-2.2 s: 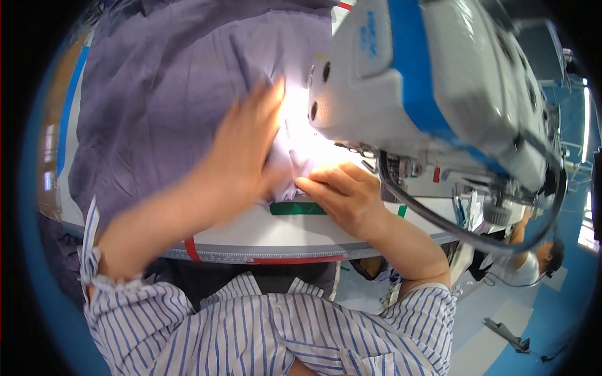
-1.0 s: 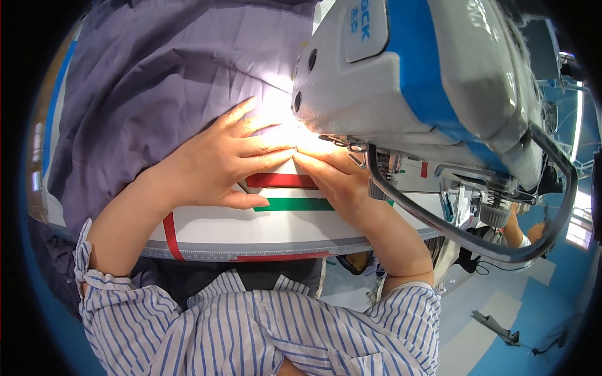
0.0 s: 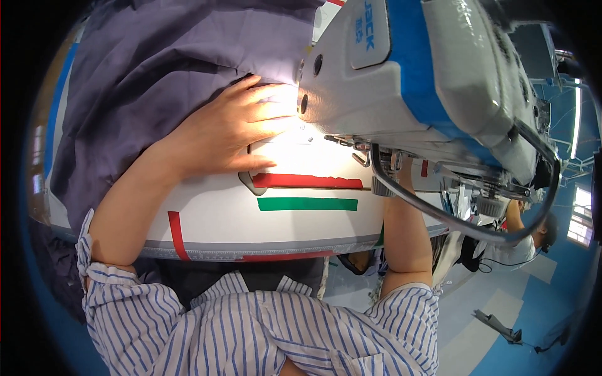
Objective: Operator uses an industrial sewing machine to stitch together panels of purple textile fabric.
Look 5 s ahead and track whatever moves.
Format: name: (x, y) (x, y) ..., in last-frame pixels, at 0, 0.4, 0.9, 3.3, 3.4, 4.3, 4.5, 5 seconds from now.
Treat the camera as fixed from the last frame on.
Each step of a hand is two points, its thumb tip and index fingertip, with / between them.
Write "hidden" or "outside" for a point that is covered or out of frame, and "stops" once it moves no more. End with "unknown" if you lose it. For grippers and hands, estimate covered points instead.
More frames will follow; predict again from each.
purple fabric panel: (169, 61) (137, 59) (52, 250) hidden hidden hidden hidden hidden
purple fabric panel: hidden hidden hidden (174, 160) (177, 160) (162, 226) (207, 220) (195, 185)
left hand: (266, 160)/(285, 126) (151, 86)/(124, 54) unknown
right hand: (423, 148)/(425, 139) (396, 117)/(392, 112) (398, 105)/(390, 103) (315, 241)/(317, 238) (307, 260)/(306, 258) (281, 266)/(267, 255) (341, 192)/(339, 169) (278, 276)/(278, 257)

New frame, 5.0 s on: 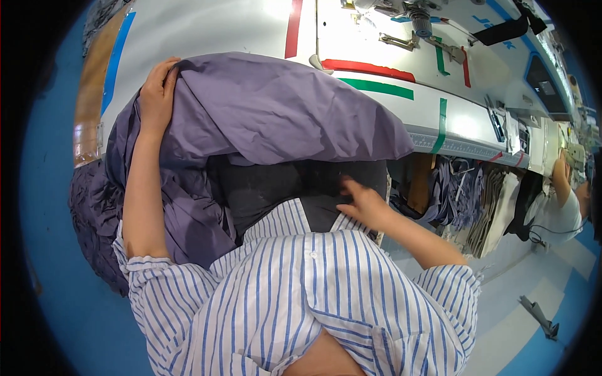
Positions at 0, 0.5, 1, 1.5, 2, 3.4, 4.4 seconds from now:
purple fabric panel: (254, 113) (256, 145) (301, 177) (275, 199) (237, 98) (251, 65) (255, 58)
left hand: (174, 70)/(175, 62) (309, 245)/(289, 182) (286, 176)/(288, 166) (278, 232)/(273, 209) unknown
right hand: (337, 206)/(337, 185) (363, 156)/(335, 152) (399, 174)/(400, 147) (392, 166)/(379, 154) (398, 99)/(392, 86) (367, 69)/(358, 59) (366, 73)/(371, 57)

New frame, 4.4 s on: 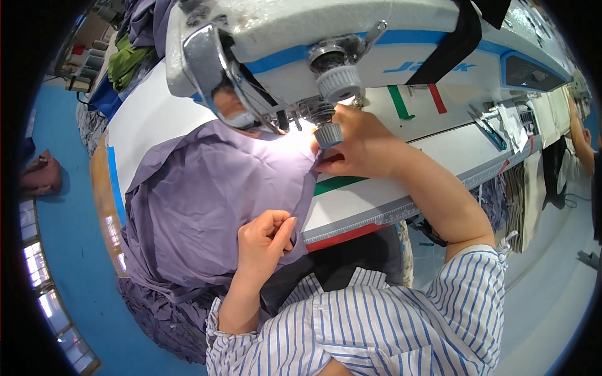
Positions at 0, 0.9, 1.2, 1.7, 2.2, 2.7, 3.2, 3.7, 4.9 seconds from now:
purple fabric panel: (216, 197) (216, 196) (218, 193) (222, 195) (220, 191) (220, 210) (231, 210) (232, 213) (271, 221)
left hand: (292, 221)/(289, 223) (292, 221)/(285, 230) (293, 224)/(287, 232) (294, 224)/(287, 235) (292, 228)/(280, 210) (310, 226)/(305, 157) (324, 212)/(303, 145) (328, 203)/(304, 141) (317, 168)/(307, 126)
right hand: (324, 158)/(320, 140) (323, 135)/(333, 123) (324, 132)/(334, 121) (333, 131)/(338, 128) (335, 122)/(337, 123) (341, 143)/(330, 129) (335, 135)/(320, 125) (336, 130)/(325, 120) (358, 289)/(374, 289)

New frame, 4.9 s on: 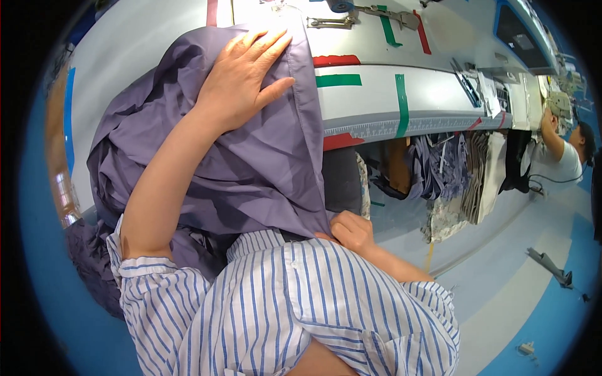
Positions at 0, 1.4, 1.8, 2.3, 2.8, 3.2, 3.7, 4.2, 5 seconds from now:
purple fabric panel: (221, 155) hidden (201, 139) (201, 139) (201, 139) (201, 139) (201, 139) (201, 139) (207, 138)
purple zipper strip: hidden hidden (499, 153) (236, 169) (221, 123) (272, 142) (267, 157) (280, 153) (310, 156)
right hand: (318, 232)/(336, 233) (426, 163)/(429, 163) (502, 158)/(500, 157) (312, 245)/(303, 216) (280, 147)/(270, 151) (276, 138)/(280, 148) (313, 135)/(283, 121) (326, 129)/(323, 119) (352, 90)/(330, 73)

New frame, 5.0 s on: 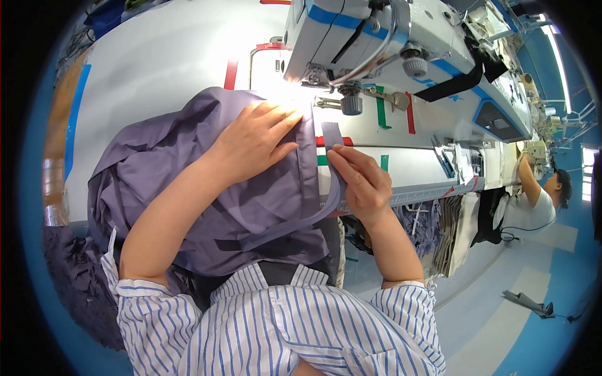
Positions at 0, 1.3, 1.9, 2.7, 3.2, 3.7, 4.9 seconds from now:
purple fabric panel: (207, 179) (199, 190) (195, 191) (197, 191) (199, 190) (198, 187) (197, 178)
purple zipper strip: (306, 219) (294, 197) (293, 197) (294, 192) (291, 190) (290, 185) (209, 172)
left hand: (287, 146)/(298, 115) (277, 173)/(289, 136) (270, 178)/(288, 142) (278, 160)/(294, 122) (274, 150)/(288, 113) unknown
right hand: (345, 168)/(331, 154) (312, 158)/(299, 137) (311, 159)/(298, 138) (315, 159)/(300, 138) (309, 146)/(296, 121) (307, 147)/(290, 123) (272, 268)/(266, 260)

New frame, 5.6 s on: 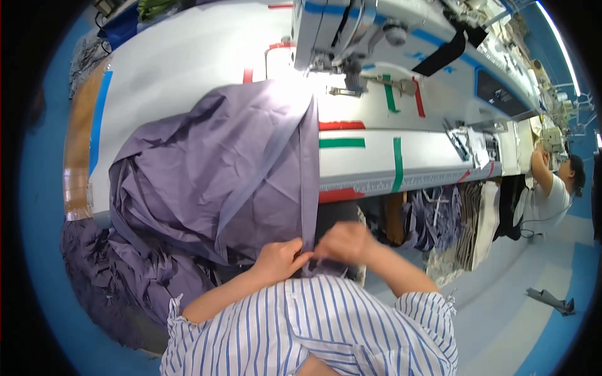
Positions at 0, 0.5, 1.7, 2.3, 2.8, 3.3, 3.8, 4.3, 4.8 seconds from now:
purple fabric panel: (216, 169) (220, 162) (224, 154) (225, 146) (222, 134) (214, 138) (223, 151) (227, 171) (226, 170)
purple zipper strip: (254, 179) (260, 173) (315, 172) (315, 160) (312, 143) (317, 136) (288, 164) (252, 132) (260, 143)
left hand: (311, 256)/(296, 253) (251, 195)/(243, 179) (297, 144)/(311, 114) (296, 153)/(310, 117) (295, 139)/(306, 107) (294, 122)/(299, 107) (271, 208)/(268, 208) (219, 176)/(216, 168) (309, 260)/(298, 260)
right hand: (321, 255)/(322, 248) (318, 222)/(308, 213) (323, 216)/(332, 219) (326, 204)/(323, 197) (320, 187)/(313, 177) (323, 169)/(319, 161) (304, 233)/(300, 206) (301, 286)/(305, 282) (321, 265)/(320, 258)

